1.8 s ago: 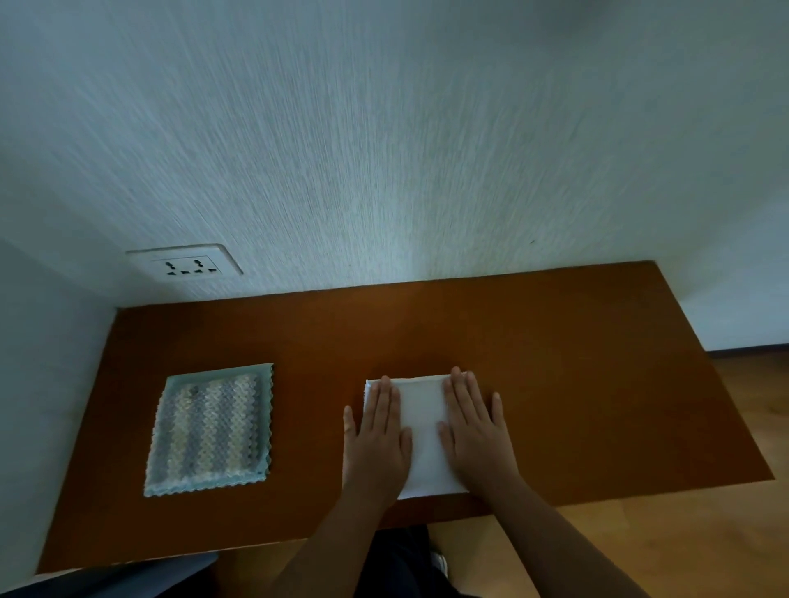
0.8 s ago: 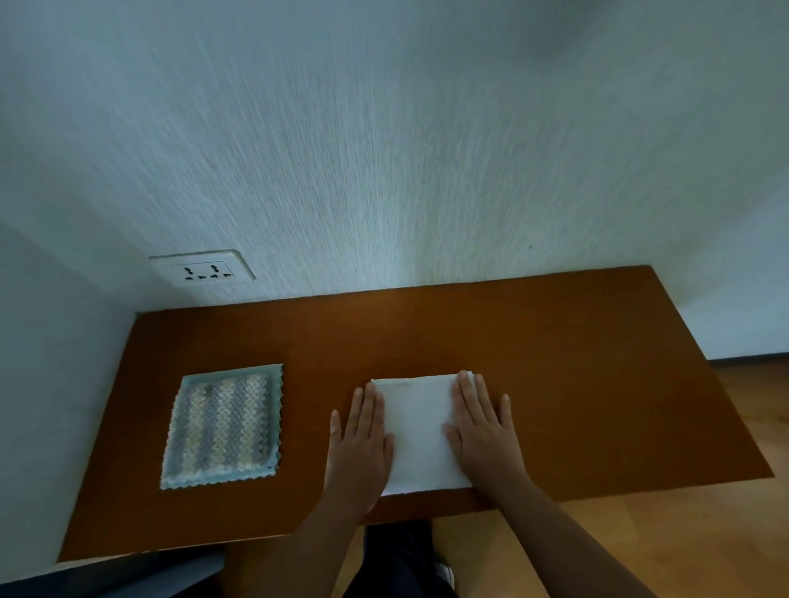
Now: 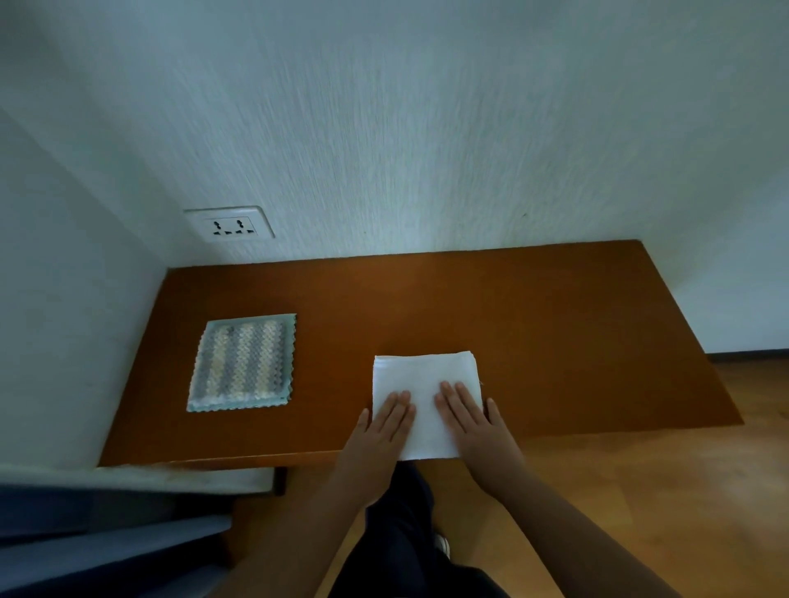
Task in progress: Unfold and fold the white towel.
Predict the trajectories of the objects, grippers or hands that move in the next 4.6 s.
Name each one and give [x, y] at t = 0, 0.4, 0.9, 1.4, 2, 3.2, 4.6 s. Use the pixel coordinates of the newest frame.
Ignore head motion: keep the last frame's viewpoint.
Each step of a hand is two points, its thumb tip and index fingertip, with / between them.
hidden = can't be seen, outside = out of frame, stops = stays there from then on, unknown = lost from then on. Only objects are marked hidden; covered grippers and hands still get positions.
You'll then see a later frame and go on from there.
white towel: [427, 404] [426, 387] [425, 417] [424, 386] [416, 373] [417, 371] [375, 350]
left hand: [399, 450]/[409, 399] [393, 401]/[407, 387] [388, 381]/[382, 385] [382, 343]/[373, 346] [425, 372]/[411, 341] [413, 385]/[399, 350] [372, 361]/[351, 331]
right hand: [462, 480]/[451, 382] [462, 408]/[439, 389] [451, 388]/[449, 388] [445, 338]/[447, 335] [415, 359]/[421, 328] [422, 376]/[429, 357] [414, 356]/[417, 340]

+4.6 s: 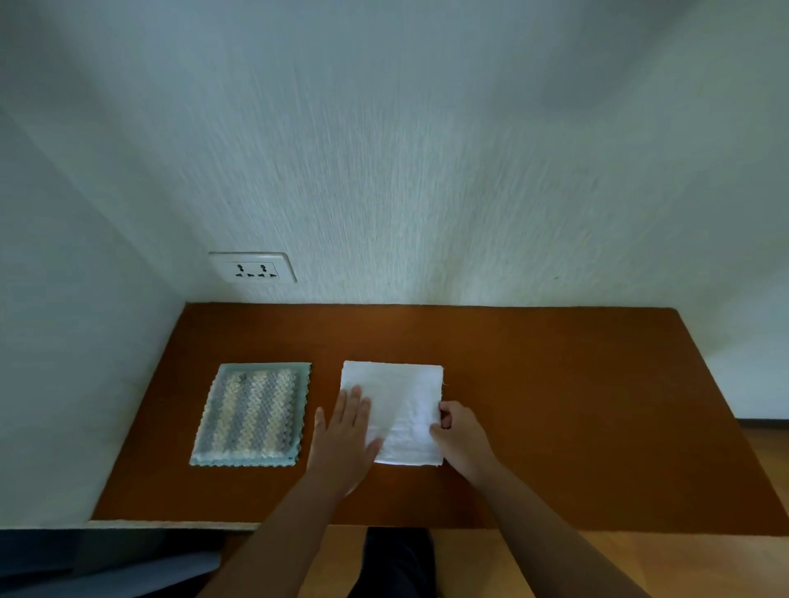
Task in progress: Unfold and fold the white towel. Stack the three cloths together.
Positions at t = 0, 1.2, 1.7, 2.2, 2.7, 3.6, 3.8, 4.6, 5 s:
striped knitted cloth: [253, 412] [253, 412] [253, 412] [258, 412] [261, 416] [311, 397] [350, 399] [431, 403] [498, 414]
left hand: [388, 428]/[367, 388] [253, 447]/[257, 436] [214, 414]/[205, 402] [232, 408]/[218, 405] [239, 417]/[225, 415] [285, 388]/[288, 383] [325, 389]/[323, 382] [409, 392]/[404, 384] [474, 407]/[463, 397]
right hand: [432, 422]/[435, 403] [343, 439]/[344, 429] [289, 409]/[286, 418] [283, 399]/[294, 409] [275, 405]/[307, 400] [322, 383]/[341, 386] [363, 384]/[376, 388] [450, 389]/[459, 396] [520, 403]/[528, 409]

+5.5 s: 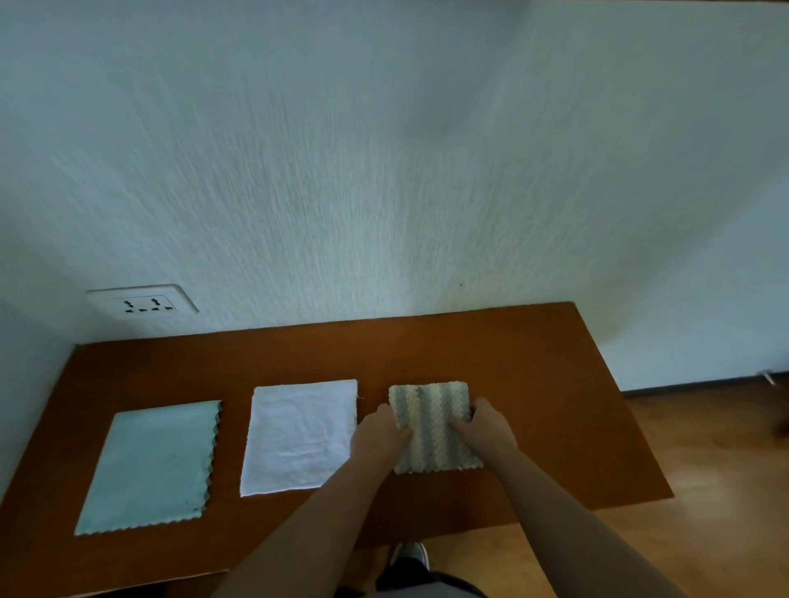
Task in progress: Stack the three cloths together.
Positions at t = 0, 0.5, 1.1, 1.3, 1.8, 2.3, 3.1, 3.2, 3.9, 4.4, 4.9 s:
light blue scalloped cloth: [153, 465] [153, 465] [153, 465] [153, 465] [165, 463] [165, 464] [162, 452] [173, 442] [299, 430] stops
left hand: [409, 421]/[391, 413] [380, 413]/[379, 428] [211, 429]/[221, 430] [149, 453]/[147, 454] [128, 460]/[100, 460] [132, 462]/[121, 476] [119, 442]/[123, 441] [130, 423]/[135, 423] [256, 423]/[260, 421] [254, 431]/[263, 419] [254, 435]/[253, 424]
right hand: [454, 414]/[470, 408] [432, 390]/[438, 387] [280, 419]/[276, 421] [228, 440]/[219, 441] [202, 444]/[218, 443] [200, 448]/[202, 454] [213, 431]/[210, 435] [227, 420]/[224, 425] [343, 415]/[345, 417] stops

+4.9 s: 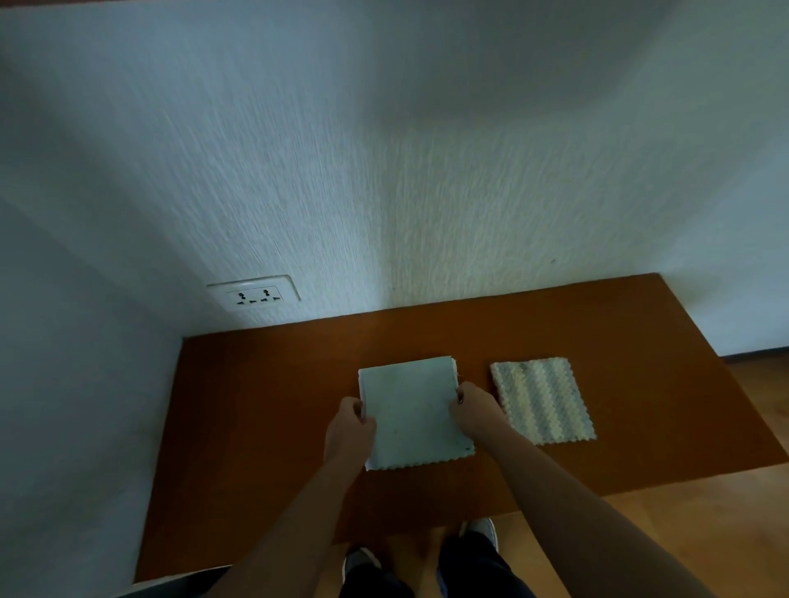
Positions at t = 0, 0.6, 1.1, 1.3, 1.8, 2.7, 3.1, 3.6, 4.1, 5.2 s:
striped knitted cloth: [542, 401] [542, 401] [542, 401] [542, 401] [542, 401] [542, 401] [542, 401] [538, 400] [507, 386] [412, 409]
left hand: [367, 415]/[363, 405] [352, 402]/[342, 398] [413, 423]/[398, 376] [415, 419]/[404, 373] [390, 410]/[370, 374] [390, 406]/[369, 377] [474, 389]/[470, 371] [519, 397]/[494, 389] [489, 371]/[480, 368] [388, 400]/[383, 401]
right hand: [453, 398]/[454, 400] [457, 387]/[463, 388] [403, 411]/[403, 367] [404, 418]/[408, 371] [431, 397]/[440, 360] [432, 399]/[439, 360] [506, 369]/[503, 357] [566, 391]/[580, 386] [524, 376]/[534, 377] [434, 393]/[440, 395]

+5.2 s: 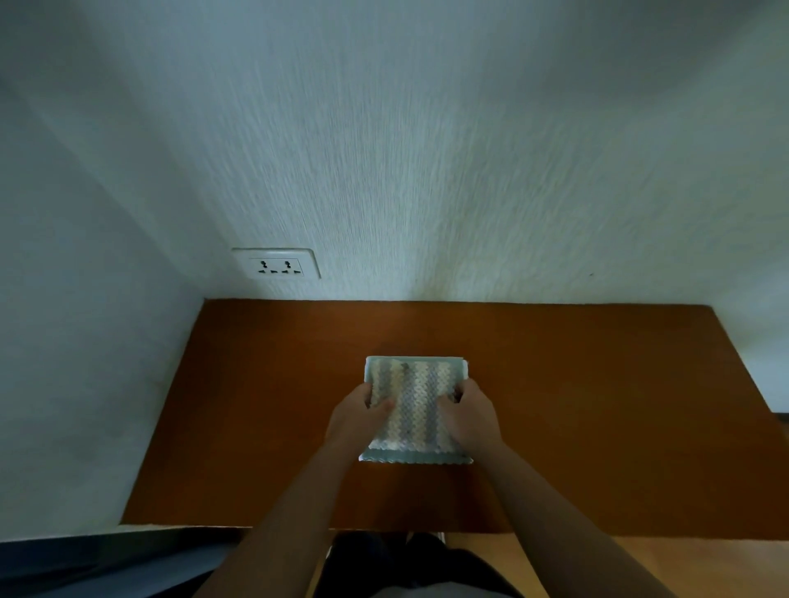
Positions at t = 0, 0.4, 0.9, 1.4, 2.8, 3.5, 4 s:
left hand: [393, 392]/[387, 392] [397, 394]/[382, 386] [376, 378]/[356, 377] [418, 410]/[413, 362] [355, 389]/[343, 398] [390, 414]/[371, 413] [389, 414]/[375, 412]
right hand: [441, 393]/[448, 396] [444, 392]/[450, 394] [465, 375]/[464, 387] [408, 397]/[416, 369] [481, 392]/[485, 394] [448, 401]/[462, 411] [450, 412]/[465, 413]

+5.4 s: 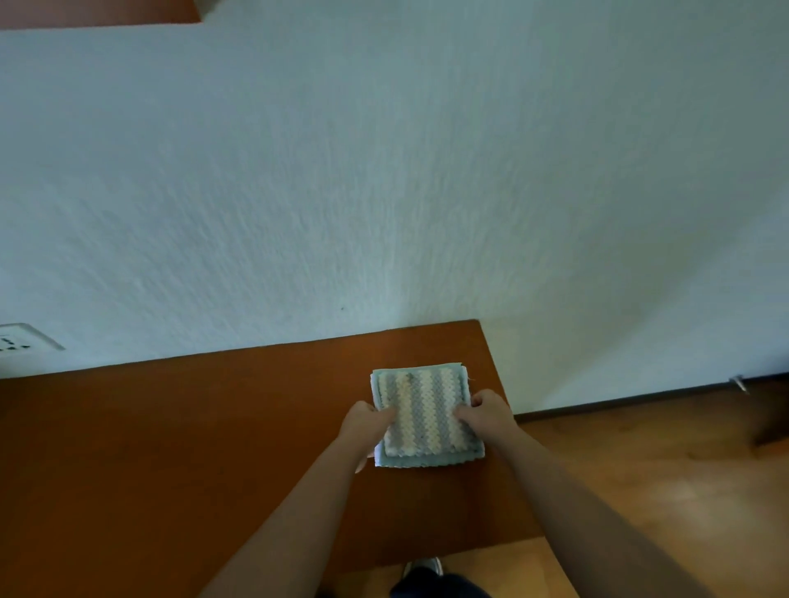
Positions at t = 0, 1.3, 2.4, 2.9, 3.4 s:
striped knitted cloth: [425, 412] [449, 357] stops
light blue scalloped cloth: [429, 460] [455, 396] stops
left hand: [393, 408]/[385, 414] [415, 361]/[409, 362] [403, 337]/[393, 337] [445, 351]/[430, 335] [439, 367]/[425, 338]
right hand: [456, 405]/[465, 402] [476, 352]/[484, 352] [484, 331]/[484, 330] [450, 341]/[452, 338] [438, 349]/[442, 332]

